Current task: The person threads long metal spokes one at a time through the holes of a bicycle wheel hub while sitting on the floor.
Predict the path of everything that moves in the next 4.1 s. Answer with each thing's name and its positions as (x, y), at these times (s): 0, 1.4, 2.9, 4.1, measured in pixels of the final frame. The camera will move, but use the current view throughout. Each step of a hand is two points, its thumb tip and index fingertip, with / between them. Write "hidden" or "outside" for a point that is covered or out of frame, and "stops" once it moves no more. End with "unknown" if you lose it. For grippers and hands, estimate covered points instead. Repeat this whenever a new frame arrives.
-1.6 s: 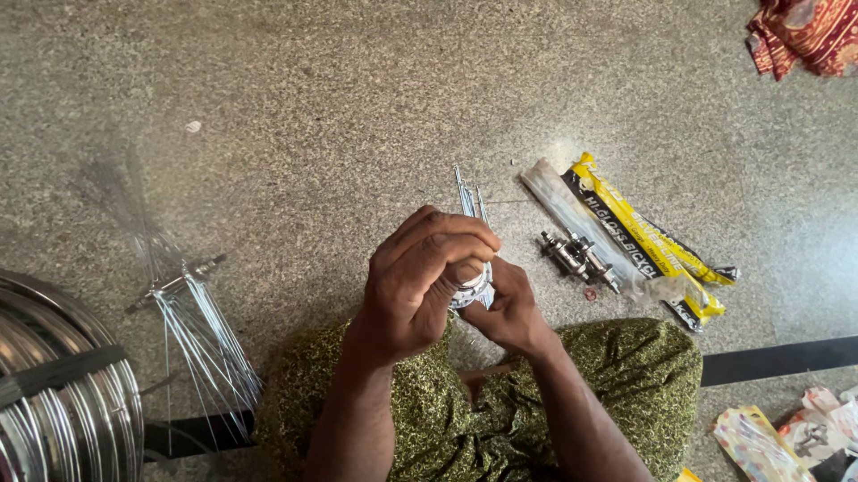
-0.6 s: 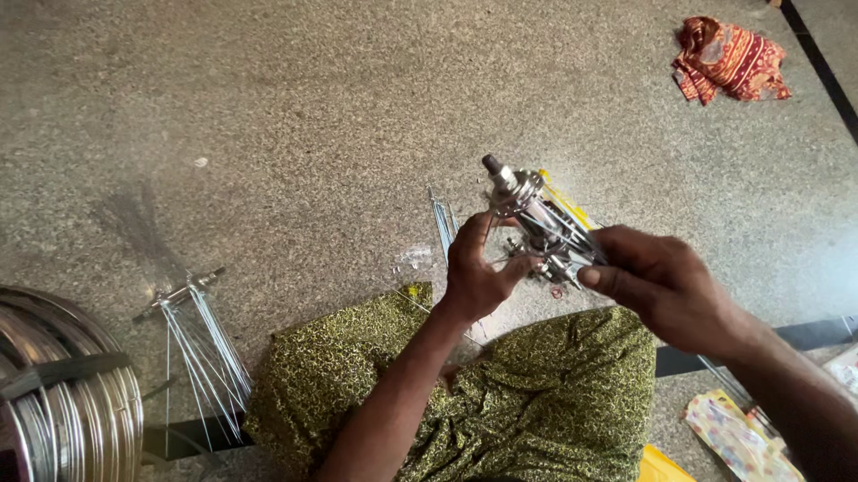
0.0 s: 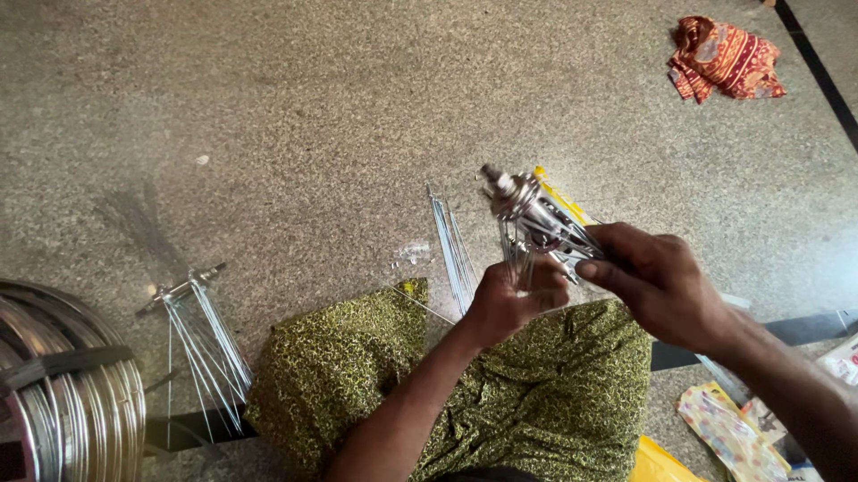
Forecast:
silver wheel hub with threaded spokes: (534, 217) (436, 250) (354, 214) (373, 259)
bunch of long metal spokes: (453, 257) (453, 257) (454, 285) (511, 279)
left hand: (564, 295)/(563, 285) (431, 57)/(468, 57) (267, 204)/(275, 196) (299, 220)/(313, 224)
right hand: (584, 269)/(588, 258) (433, 168)/(433, 188) (464, 258)/(463, 264) (559, 317)/(541, 299)

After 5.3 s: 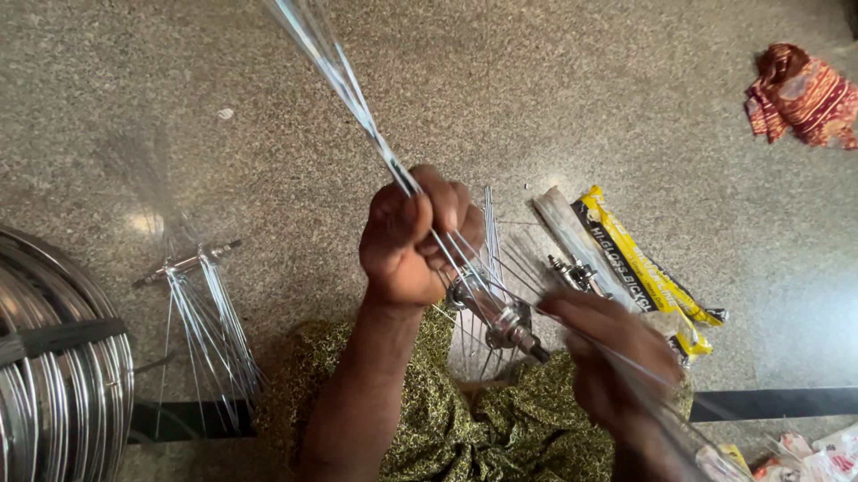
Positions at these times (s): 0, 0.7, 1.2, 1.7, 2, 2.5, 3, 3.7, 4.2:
silver wheel hub with threaded spokes: (493, 311) (457, 284) (459, 280) (466, 276) (477, 253) (483, 255) (480, 253) (477, 247) (489, 230)
bunch of long metal spokes: (617, 355) (683, 332) (679, 284) (579, 266) (748, 347) (691, 311) (686, 294) (643, 313) (678, 380)
left hand: (416, 204)/(441, 229) (393, 126)/(418, 167) (387, 123)/(418, 161) (380, 125)/(415, 162) (345, 133)/(388, 166) (339, 138)/(384, 167) (334, 136)/(380, 166) (330, 137)/(375, 166) (314, 181)/(366, 198)
right hand: (579, 328)/(562, 309) (722, 356)/(689, 313) (719, 296)/(672, 268) (578, 281)/(581, 278) (802, 343)/(752, 320) (743, 326)/(680, 297) (721, 302)/(670, 274) (615, 305)/(590, 287) (749, 427)/(720, 396)

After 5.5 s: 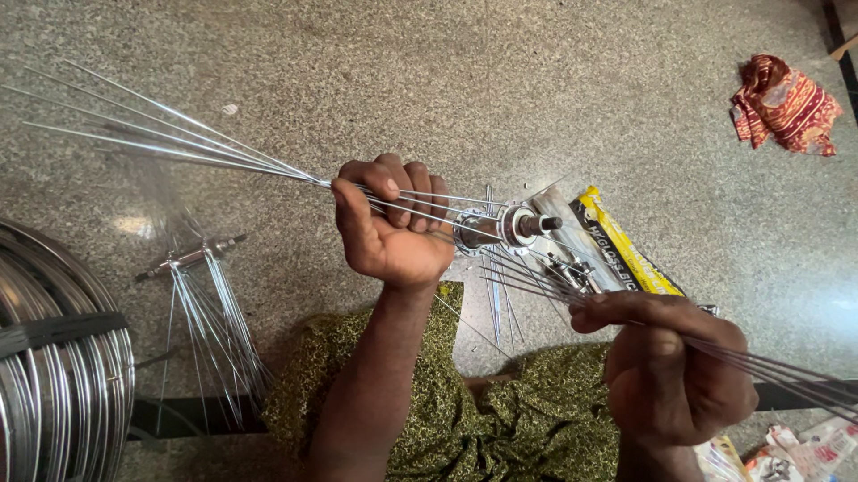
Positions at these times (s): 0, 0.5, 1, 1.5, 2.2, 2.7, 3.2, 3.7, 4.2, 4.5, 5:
silver wheel hub with threaded spokes: (500, 229) (499, 233) (499, 229) (504, 237) (505, 249) (507, 271) (515, 261) (521, 265) (522, 268) (518, 268) (506, 265)
bunch of long metal spokes: (664, 335) (659, 320) (696, 348) (658, 336) (561, 305) (618, 433) (681, 393) (699, 370) (706, 367) (701, 361) (686, 346)
left hand: (339, 187)/(389, 198) (336, 190)/(387, 202) (328, 177)/(380, 194) (337, 185)/(388, 202) (377, 230)/(400, 232) (373, 234)/(407, 227) (401, 222)/(426, 213) (425, 221)/(447, 216) (421, 220)/(448, 211) (412, 213)/(441, 208) (421, 198)/(438, 199)
right hand: (676, 333)/(663, 299) (670, 318)/(652, 287) (585, 351)/(573, 335) (676, 347)/(647, 308) (533, 328)/(523, 322) (599, 428)/(580, 417) (787, 412)/(732, 381) (706, 387)/(675, 353) (706, 378)/(664, 348) (708, 373)/(664, 344) (703, 366)/(653, 337)

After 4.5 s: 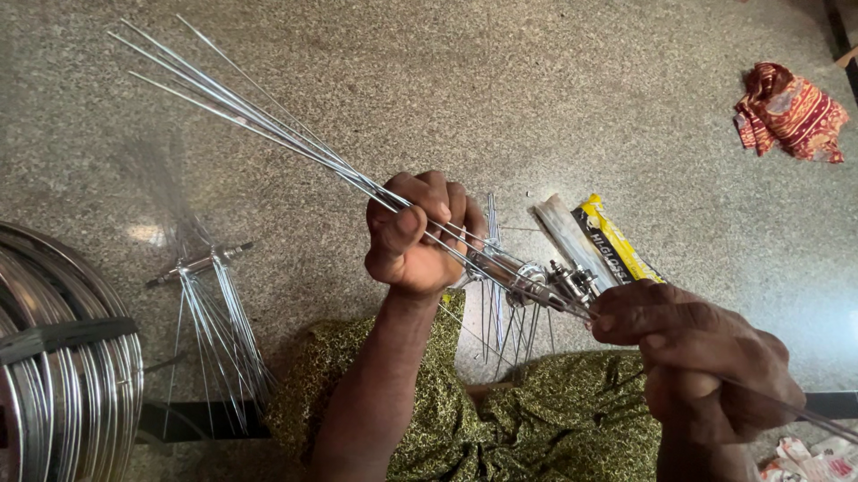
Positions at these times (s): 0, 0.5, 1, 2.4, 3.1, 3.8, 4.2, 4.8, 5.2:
silver wheel hub with threaded spokes: (512, 273) (501, 269) (502, 268) (510, 261) (508, 256) (508, 263) (507, 258) (467, 248) (455, 251)
bunch of long metal spokes: (690, 364) (673, 349) (677, 327) (657, 274) (687, 304) hidden hidden hidden hidden
left hand: (407, 219)/(436, 214) (417, 204)/(434, 206) (414, 210)/(432, 208) (413, 205)/(436, 205) (395, 204)/(423, 205) (390, 196)/(419, 204) (390, 195)/(417, 205) (366, 260)/(376, 251) (316, 199)/(341, 211)
right hand: (697, 376)/(655, 347) (689, 369)/(642, 340) (700, 333)/(650, 307) (571, 268)/(572, 247) (713, 298)/(670, 288) (570, 306)/(587, 256) (634, 265)/(633, 252) (487, 283)/(500, 273) (481, 277)/(499, 280)

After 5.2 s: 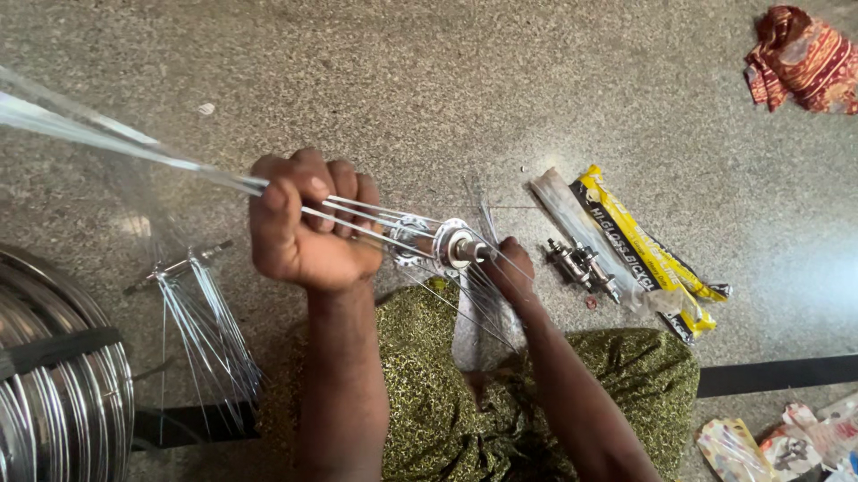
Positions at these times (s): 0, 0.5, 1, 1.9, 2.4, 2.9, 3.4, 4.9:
silver wheel hub with threaded spokes: (437, 244) (470, 281) (511, 298) (533, 295) (529, 293) (527, 291) (524, 261) (522, 272)
bunch of long metal spokes: (496, 254) (732, 249) (843, 395) (731, 420) (779, 418) (770, 421) (663, 330) (763, 335)
left hand: (278, 195)/(308, 207) (336, 145)/(391, 185) (372, 156)/(424, 204) (400, 167)/(449, 206) (396, 163)/(448, 203) (393, 160)/(442, 199) (401, 130)/(443, 168) (409, 138)/(452, 177)
right hand: (480, 255)/(498, 257) (685, 272)/(668, 268) outside/(852, 386) (775, 477)/(746, 432) (835, 469)/(798, 408) (805, 467)/(789, 409) (626, 295)/(613, 277) (661, 285)/(647, 283)

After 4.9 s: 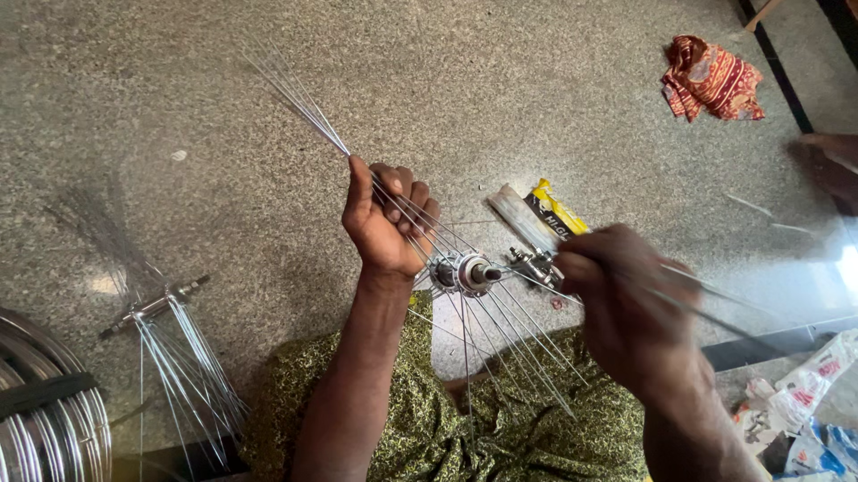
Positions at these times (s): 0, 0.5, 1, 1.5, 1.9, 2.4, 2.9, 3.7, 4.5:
bunch of long metal spokes: (650, 288) (583, 250) (660, 318) (638, 307) (633, 320) (632, 303) (632, 302) (681, 306) (619, 290)
left hand: (350, 164)/(392, 193) (330, 167)/(374, 195) (313, 178)/(365, 202) (317, 179)/(367, 206) (320, 174)/(367, 198) (323, 173)/(370, 199) (329, 174)/(377, 203) stops
right hand: (565, 258)/(558, 260) (542, 266)/(532, 254) (779, 356)/(710, 326) (639, 305)/(595, 291) (620, 322)/(579, 300) (631, 313)/(586, 305) (623, 307)/(576, 308) (691, 341)/(648, 319) (611, 290)/(591, 290)

